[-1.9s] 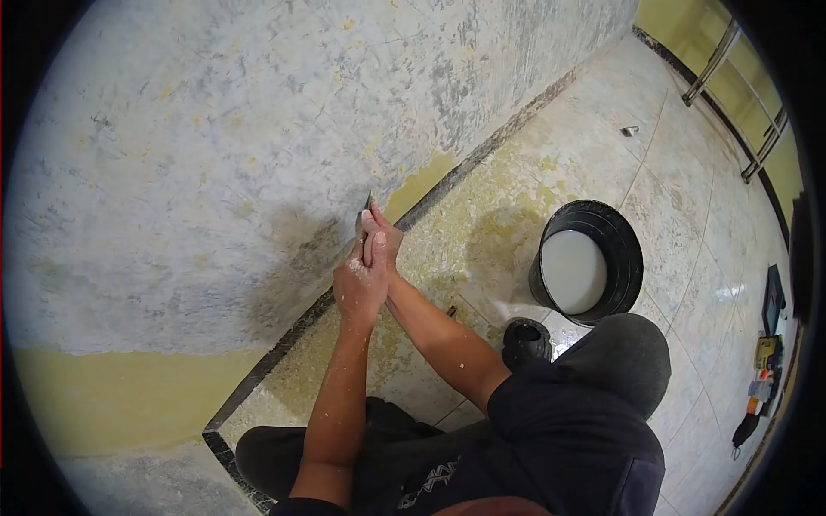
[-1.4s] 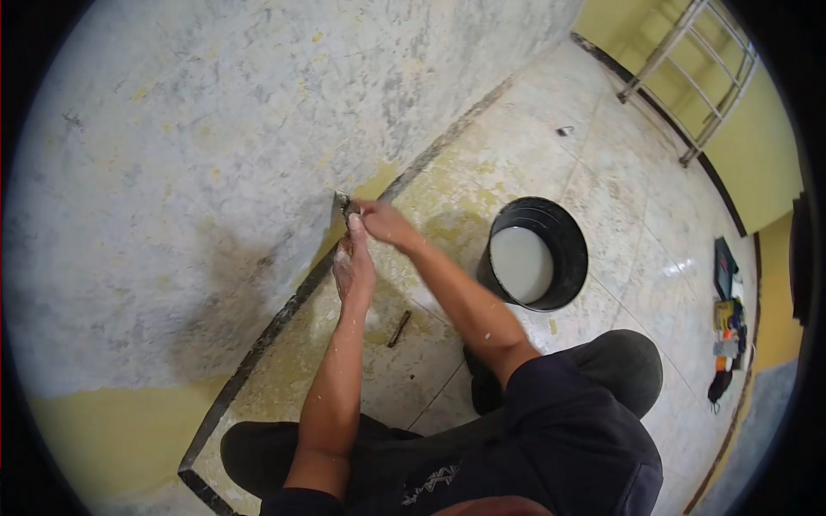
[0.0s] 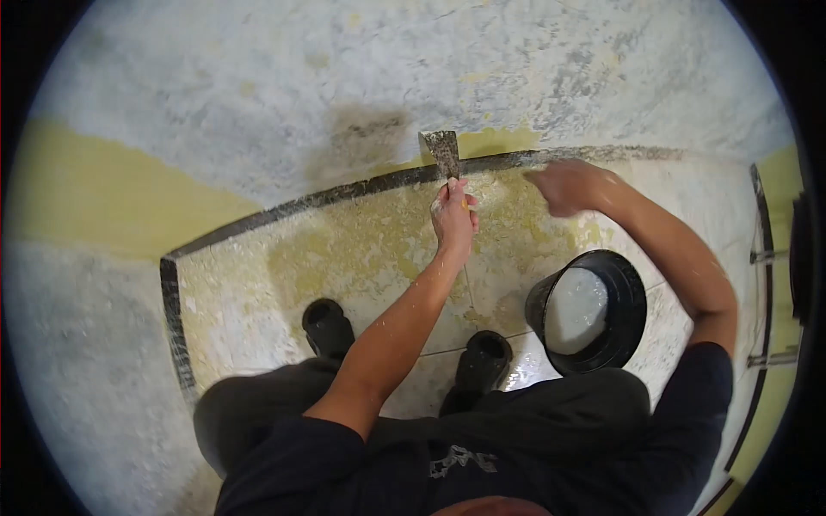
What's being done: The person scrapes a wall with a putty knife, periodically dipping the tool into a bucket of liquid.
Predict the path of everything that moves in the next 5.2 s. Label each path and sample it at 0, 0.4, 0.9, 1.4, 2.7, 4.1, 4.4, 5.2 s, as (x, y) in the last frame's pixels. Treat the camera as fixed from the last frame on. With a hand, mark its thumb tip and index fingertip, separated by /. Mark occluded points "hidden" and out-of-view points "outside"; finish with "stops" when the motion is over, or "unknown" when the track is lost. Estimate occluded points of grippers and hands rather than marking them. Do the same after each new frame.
putty knife with orange handle: (449, 168) (459, 179) (466, 157) (466, 150) (459, 152) (457, 151) (460, 146) (478, 145)
left hand: (453, 180)/(467, 183) (457, 192)/(471, 194) (445, 144)/(453, 164) (457, 136)/(458, 148) (448, 150)/(449, 160) (447, 132)/(445, 153) (453, 130)/(453, 152) (471, 130)/(467, 151)
right hand: (552, 207)/(533, 184) (457, 171)/(451, 197) (471, 147)/(461, 168) (463, 145)/(452, 165) (456, 153)/(447, 166) (449, 147)/(440, 165) (456, 142)/(442, 159) (473, 139)/(456, 159)

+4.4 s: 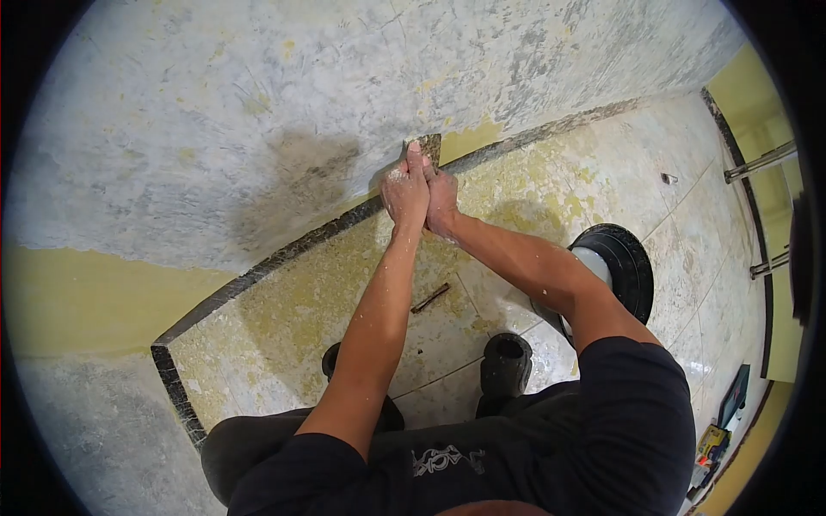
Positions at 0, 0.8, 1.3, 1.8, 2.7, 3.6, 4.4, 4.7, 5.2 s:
putty knife with orange handle: (426, 160) (444, 153) (454, 148) (457, 148) (454, 148) (463, 139) (468, 127) (457, 145) (464, 142)
left hand: (416, 145)/(421, 168) (434, 140)/(434, 162) (447, 135)/(445, 155) (449, 134)/(448, 153) (447, 136)/(444, 154) (456, 127)/(455, 146) (460, 110)/(456, 127) (445, 128)/(446, 150) (453, 129)/(453, 151)
right hand: (420, 156)/(410, 177) (437, 149)/(424, 174) (449, 149)/(430, 163) (452, 145)/(435, 166) (451, 145)/(437, 172) (457, 135)/(448, 162) (460, 124)/(450, 142) (450, 141)/(438, 162) (455, 138)/(444, 164)

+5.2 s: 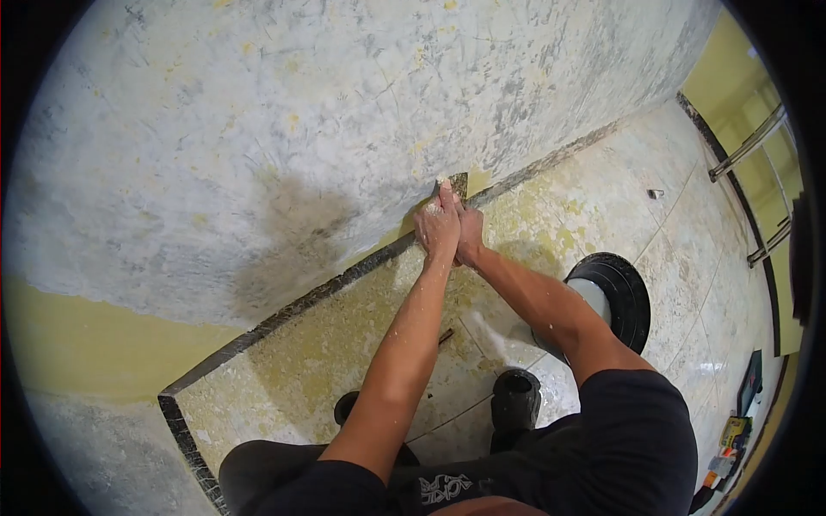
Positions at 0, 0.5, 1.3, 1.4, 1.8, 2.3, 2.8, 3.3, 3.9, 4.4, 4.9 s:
putty knife with orange handle: (456, 193) (434, 196) (442, 192) (442, 189) (441, 188) (440, 174) (440, 173) (440, 171) (444, 158) (460, 153) (468, 150)
left hand: (445, 182)/(446, 203) (424, 186)/(431, 207) (427, 181)/(432, 203) (429, 177)/(433, 204) (429, 179)/(435, 204) (426, 156)/(429, 182) (425, 162)/(434, 186) (425, 159)/(435, 183) (432, 150)/(440, 182) (453, 141)/(454, 171) (458, 138)/(456, 162)
right hand: (448, 191)/(439, 215) (430, 199)/(429, 213) (436, 195)/(438, 212) (438, 192)/(434, 209) (437, 192)/(434, 211) (433, 170)/(433, 193) (436, 176)/(430, 202) (436, 173)/(435, 201) (441, 169)/(432, 192) (459, 153)/(451, 181) (463, 154)/(458, 180)

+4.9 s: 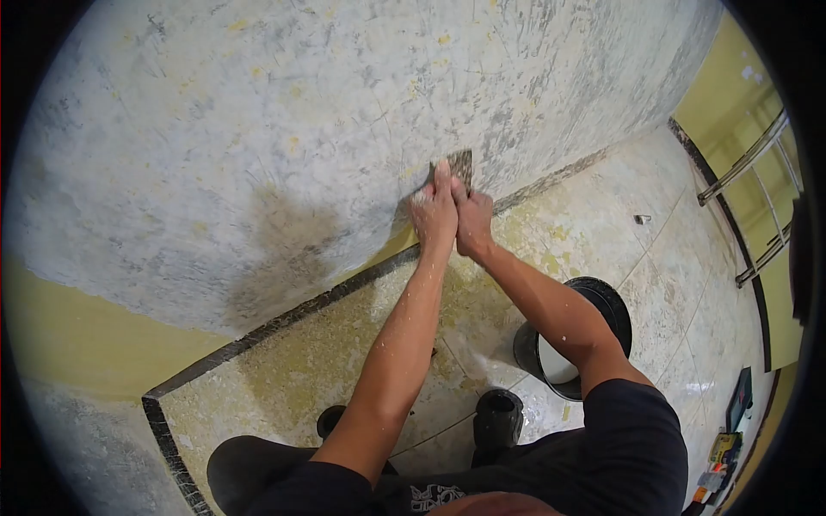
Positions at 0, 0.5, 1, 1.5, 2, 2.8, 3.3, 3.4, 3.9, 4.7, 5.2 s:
putty knife with orange handle: (456, 177) (444, 185) (427, 178) (382, 221) (334, 298) (325, 313) (308, 306) (312, 301) (316, 296) (330, 292) (334, 291)
left hand: (447, 165)/(444, 188) (432, 173)/(437, 192) (413, 178)/(424, 201) (360, 216)/(377, 235) (328, 291)/(325, 305) (341, 334)/(302, 323) (282, 312)/(293, 313) (285, 307)/(297, 313) (297, 305)/(304, 307) (324, 306)/(322, 303) (334, 310)/(326, 305)
right hand: (451, 180)/(446, 204) (440, 187)/(441, 209) (423, 184)/(427, 210) (376, 225)/(375, 246) (332, 306)/(328, 308) (318, 310)/(321, 308) (317, 289)/(324, 282) (322, 286)/(329, 278) (329, 282)/(327, 276) (340, 282)/(326, 297) (342, 280)/(333, 291)

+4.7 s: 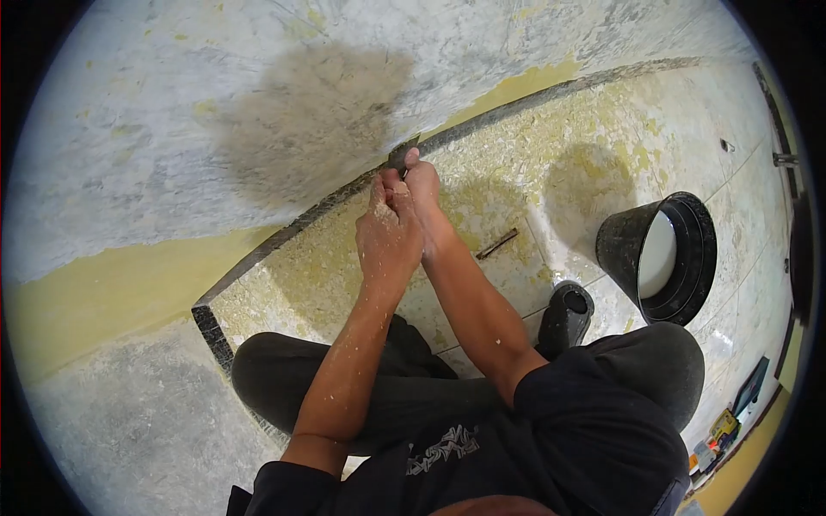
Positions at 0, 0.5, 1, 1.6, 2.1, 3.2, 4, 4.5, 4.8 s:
putty knife with orange handle: (403, 163) (408, 161) (406, 157) (403, 159) (412, 156) (377, 176) (389, 172) (407, 166) (404, 166)
left hand: (400, 184)/(394, 178) (412, 187)/(399, 180) (408, 186)/(397, 171) (398, 187)/(394, 176) (407, 174)/(401, 163) (371, 207)/(366, 196) (391, 196)/(377, 181) (411, 193)/(400, 180) (413, 193)/(403, 181)
right hand: (412, 149)/(395, 168) (415, 146)/(405, 161) (415, 147)/(405, 161) (413, 143)/(404, 153) (420, 137)/(410, 142) (390, 156)/(374, 174) (399, 153)/(393, 163) (409, 153)/(402, 160) (409, 153)/(401, 169)

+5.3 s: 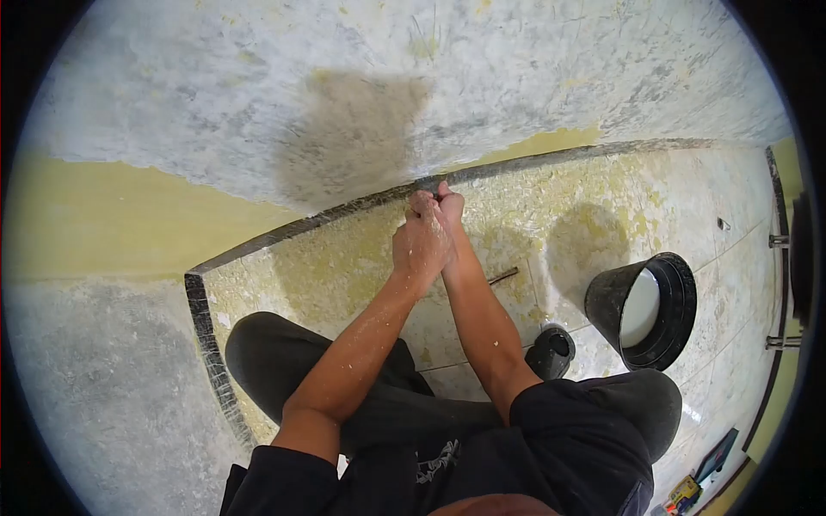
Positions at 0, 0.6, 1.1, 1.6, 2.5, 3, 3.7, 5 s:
putty knife with orange handle: (432, 190) (426, 190) (428, 190) (421, 188) (420, 192) (426, 188) (409, 187) (426, 188)
left hand: (438, 215)/(427, 201) (433, 215)/(418, 196) (430, 207)/(423, 199) (422, 211)/(414, 195) (427, 205)/(415, 194) (436, 204)/(426, 199) (427, 220)/(404, 200) (425, 211)/(417, 200)
right hand: (438, 183)/(429, 200) (430, 181)/(426, 187) (429, 183)/(424, 192) (429, 179)/(419, 191) (425, 181)/(419, 191) (428, 167)/(422, 183) (422, 183)/(414, 200) (430, 179)/(427, 188)

